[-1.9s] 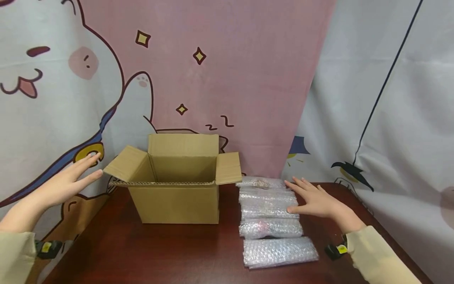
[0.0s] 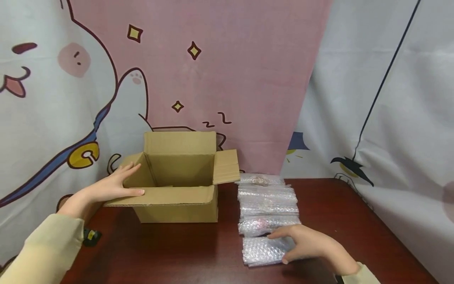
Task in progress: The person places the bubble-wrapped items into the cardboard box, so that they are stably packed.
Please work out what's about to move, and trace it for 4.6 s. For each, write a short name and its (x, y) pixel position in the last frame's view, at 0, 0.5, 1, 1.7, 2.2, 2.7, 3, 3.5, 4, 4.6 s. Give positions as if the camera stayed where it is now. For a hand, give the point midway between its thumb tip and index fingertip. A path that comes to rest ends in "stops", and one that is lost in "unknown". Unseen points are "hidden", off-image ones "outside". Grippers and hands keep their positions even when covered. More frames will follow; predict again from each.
flat white bubble-wrapped item: (279, 250) (279, 254) (279, 254) (279, 239) (278, 216) (267, 200) (256, 191) (240, 180) (223, 169) (201, 163)
right hand: (281, 251) (279, 256) (280, 256) (279, 243) (277, 219) (266, 202) (255, 193) (240, 182) (225, 170) (202, 164)

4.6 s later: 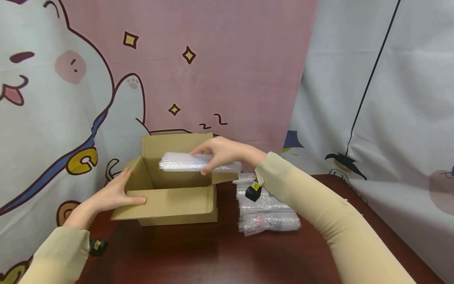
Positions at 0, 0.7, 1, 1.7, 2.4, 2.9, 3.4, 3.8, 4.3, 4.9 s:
flat white bubble-wrapped item: (199, 163) (181, 163) (175, 164) (172, 168) (172, 174) (170, 179) (171, 181) hidden hidden hidden
right hand: (200, 164) (181, 164) (176, 166) (171, 169) (171, 174) (169, 180) (170, 182) unknown

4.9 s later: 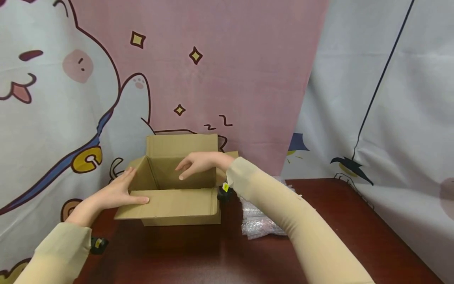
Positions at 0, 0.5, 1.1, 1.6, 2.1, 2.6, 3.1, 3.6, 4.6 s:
right hand: (182, 175) (207, 174) (257, 197) (271, 218) (272, 221) (272, 223) (271, 226) (271, 229) (275, 231)

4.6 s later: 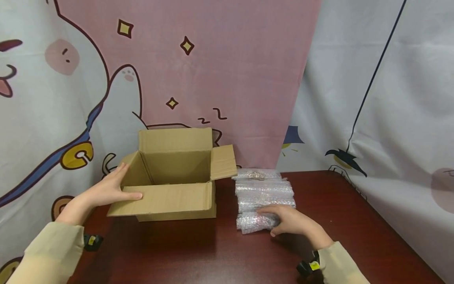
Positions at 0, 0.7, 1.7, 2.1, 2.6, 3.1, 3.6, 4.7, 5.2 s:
bubble-wrapped pink item: (267, 221) (268, 220) (274, 209) (281, 197) (286, 176) (269, 161) (240, 151) (192, 148) (176, 155)
right hand: (270, 224) (270, 221) (276, 209) (281, 196) (286, 173) (271, 158) (241, 148) (193, 145) (178, 152)

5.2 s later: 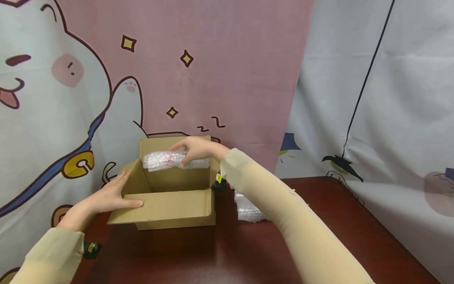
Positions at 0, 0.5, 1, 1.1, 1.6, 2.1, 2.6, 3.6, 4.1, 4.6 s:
bubble-wrapped pink item: (177, 161) (175, 165) (176, 168) (177, 168) (177, 169) (177, 171) (179, 189) hidden hidden hidden
right hand: (179, 158) (176, 162) (178, 165) (178, 166) (177, 168) (178, 169) (179, 169) (206, 152) (240, 160) (255, 183)

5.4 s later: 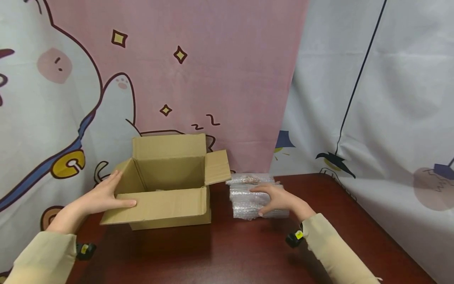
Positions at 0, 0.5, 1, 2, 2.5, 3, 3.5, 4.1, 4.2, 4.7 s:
pale bubble-wrapped item: (260, 208) (260, 208) (260, 208) (260, 207) (260, 207) (260, 205) (262, 203) (267, 195) (268, 191) (273, 172)
right hand: (259, 203) (259, 204) (259, 206) (259, 206) (259, 206) (260, 203) (260, 201) (264, 192) (265, 189) (270, 169)

